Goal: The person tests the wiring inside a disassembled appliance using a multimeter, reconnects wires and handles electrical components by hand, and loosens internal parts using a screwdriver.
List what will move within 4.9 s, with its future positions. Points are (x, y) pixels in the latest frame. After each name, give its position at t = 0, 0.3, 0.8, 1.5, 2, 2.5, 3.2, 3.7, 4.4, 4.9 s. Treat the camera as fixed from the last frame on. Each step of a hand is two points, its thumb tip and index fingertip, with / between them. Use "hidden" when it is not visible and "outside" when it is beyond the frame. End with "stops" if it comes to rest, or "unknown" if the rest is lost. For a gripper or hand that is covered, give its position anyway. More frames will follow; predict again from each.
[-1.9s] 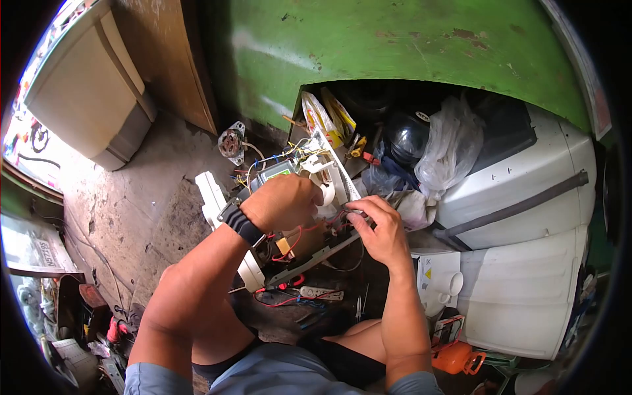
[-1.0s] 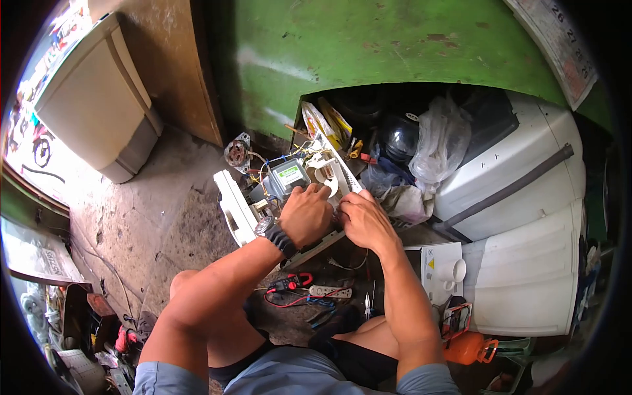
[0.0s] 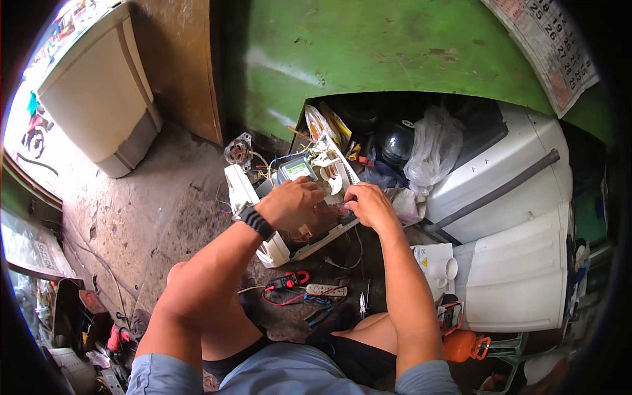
left hand: (310, 219)/(321, 194) (306, 223)/(318, 195) (306, 226)/(315, 197) (300, 245)/(300, 233) (297, 242)/(295, 239) (294, 239)/(295, 236) (261, 194)/(259, 179) (271, 202)/(270, 184) (274, 197)/(272, 179) (261, 198)/(263, 176)
right hand: (347, 206)/(349, 198) (329, 214)/(335, 203) (330, 217)/(333, 210) (310, 320)/(310, 303) (311, 327)/(312, 312) (317, 328)/(318, 312) (362, 309)/(364, 289) (362, 233)/(368, 214) (337, 203)/(342, 186) (364, 223)/(378, 198)

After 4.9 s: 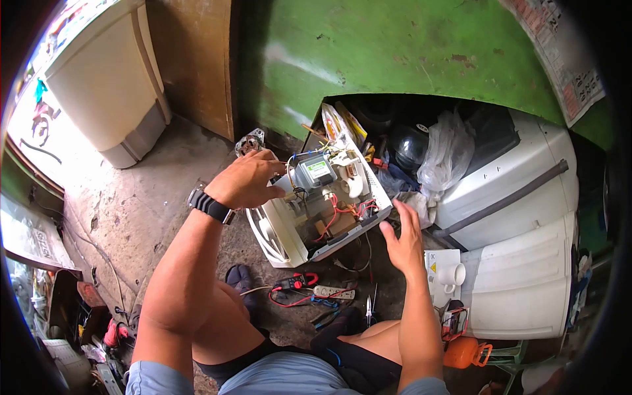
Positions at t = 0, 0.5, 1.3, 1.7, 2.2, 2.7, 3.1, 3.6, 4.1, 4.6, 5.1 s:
left hand: (281, 194)/(283, 172) (274, 199)/(278, 164) (273, 200)/(274, 168) (273, 200)/(273, 169) (277, 187)/(272, 161) (273, 187)/(270, 163) (270, 189)/(269, 166) (272, 190)/(271, 166) (271, 190)/(271, 167) (271, 189)/(274, 168) (273, 190)/(277, 166)
right hand: (383, 225)/(398, 200) (362, 237)/(390, 205) (360, 236)/(389, 208) (358, 238)/(391, 213) (375, 224)/(404, 201) (303, 160)/(328, 148) (302, 155)/(326, 142) (300, 151)/(327, 140) (299, 151)/(329, 143) (298, 152)/(332, 142) (297, 152)/(335, 142)

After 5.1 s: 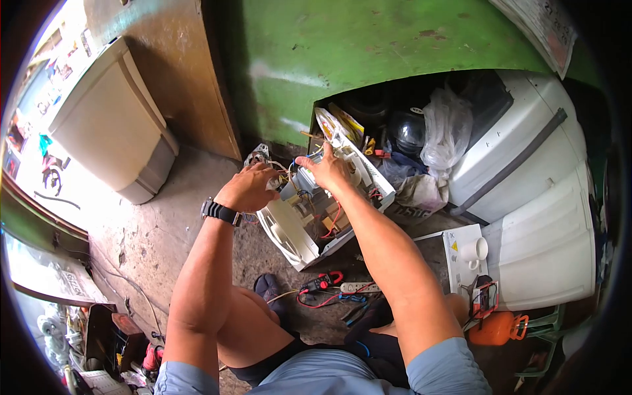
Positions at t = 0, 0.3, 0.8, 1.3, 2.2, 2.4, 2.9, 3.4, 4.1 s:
left hand: (278, 196)/(278, 174) (288, 198)/(288, 176) (315, 195)/(311, 190) (320, 192)/(307, 164) (320, 190)/(306, 164) (320, 190)/(306, 165) (320, 190)/(306, 164) (321, 189)/(306, 163) (309, 204)/(308, 180)
right hand: (295, 158)/(330, 142) (303, 159)/(330, 145) (335, 193)/(340, 191) (328, 184)/(337, 177) (332, 188)/(336, 188) (332, 190)/(335, 187) (331, 190)/(335, 188) (325, 189)/(330, 188) (397, 242)/(399, 239)

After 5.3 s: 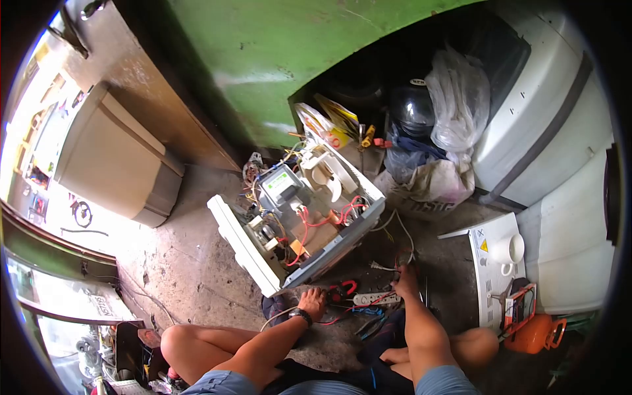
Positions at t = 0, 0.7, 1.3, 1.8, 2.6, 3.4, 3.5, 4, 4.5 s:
red and black clamp multimeter: (333, 293) (274, 305) (249, 203) stops
gray test probe with black lead: (409, 262) (411, 259) (430, 315) (441, 339) (424, 320) (415, 316) (447, 259) (395, 183) (402, 185)
red test probe with lead: (397, 267) (397, 267) (397, 267) (397, 267) (425, 265) (348, 264) (339, 237) (316, 231) (312, 274)
left hand: (324, 306)/(324, 291) (247, 352)/(246, 307) (247, 229)/(228, 207) (325, 365)/(322, 346) (322, 320)/(339, 319) (306, 257)/(302, 260) (265, 213)/(276, 232) (278, 197)/(274, 183) (309, 209)/(310, 202)
right hand: (392, 283)/(399, 268) (399, 266)/(400, 263) (408, 331)/(407, 329) (419, 361)/(413, 358) (407, 323)/(394, 314) (371, 324)/(359, 278) (387, 269)/(390, 230) (379, 243)/(363, 178) (386, 187)/(381, 191)

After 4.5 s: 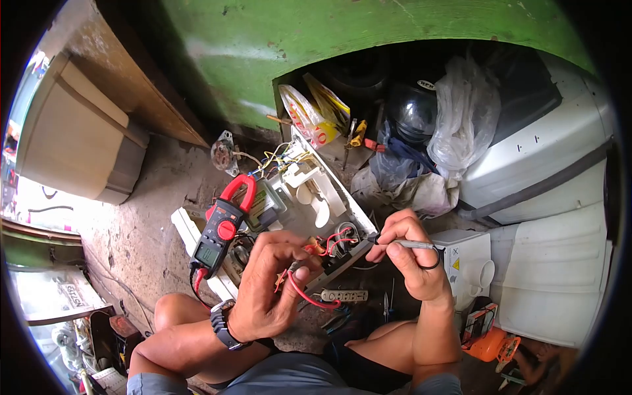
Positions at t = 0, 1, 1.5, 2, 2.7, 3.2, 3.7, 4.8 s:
red and black clamp multimeter: (224, 225) (224, 225) (224, 225) (224, 225) (224, 225) (224, 225) (224, 225) (213, 239)
gray test probe with black lead: (407, 244) (391, 231) (384, 233) (384, 232) (384, 232) (384, 233) (389, 328) (317, 335)
red test probe with lead: (283, 277) (302, 241) (305, 241) (311, 238) (311, 241) (312, 239) (350, 333) (285, 330)
left hand: (300, 269)/(301, 256) (293, 250)/(293, 238) (293, 250)/(298, 234) (297, 244)/(300, 234) (311, 251)/(308, 235) (312, 250)/(308, 235) (333, 352)/(346, 329) (199, 285)/(180, 253)
right hand: (390, 245)/(382, 243) (382, 231)/(385, 227) (370, 234)/(377, 230) (370, 233)/(377, 231) (373, 231)/(378, 231) (373, 231)/(377, 231) (368, 344)/(369, 324) (308, 346)/(316, 341)

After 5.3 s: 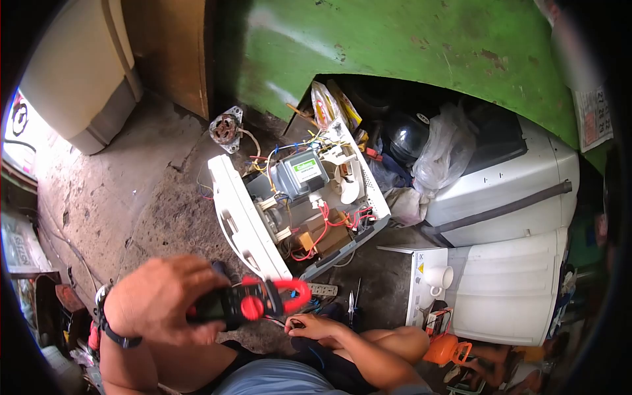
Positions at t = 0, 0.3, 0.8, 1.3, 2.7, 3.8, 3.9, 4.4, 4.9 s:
red and black clamp multimeter: (247, 304) (262, 319) (272, 310) (274, 317) (345, 306) (371, 286) (368, 286) (364, 289) hidden
gray test probe with black lead: (296, 325) hidden hidden hidden (374, 313) hidden hidden hidden hidden
left hand: (218, 322)/(219, 281) (242, 339)/(236, 307) (261, 326)/(248, 302) (272, 331)/(253, 307) (346, 323)/(336, 306) (287, 196)/(285, 183) (291, 194)/(291, 179) (295, 183)/(296, 159) (298, 181)/(291, 162)
right hand: (288, 333)/(285, 330) (282, 323)/(277, 317) (285, 318)/(282, 313) (286, 324)/(282, 317) (370, 315)/(366, 317) (369, 286)/(372, 280) (366, 284)/(371, 279) (385, 265)/(391, 263) (320, 191)/(325, 188)

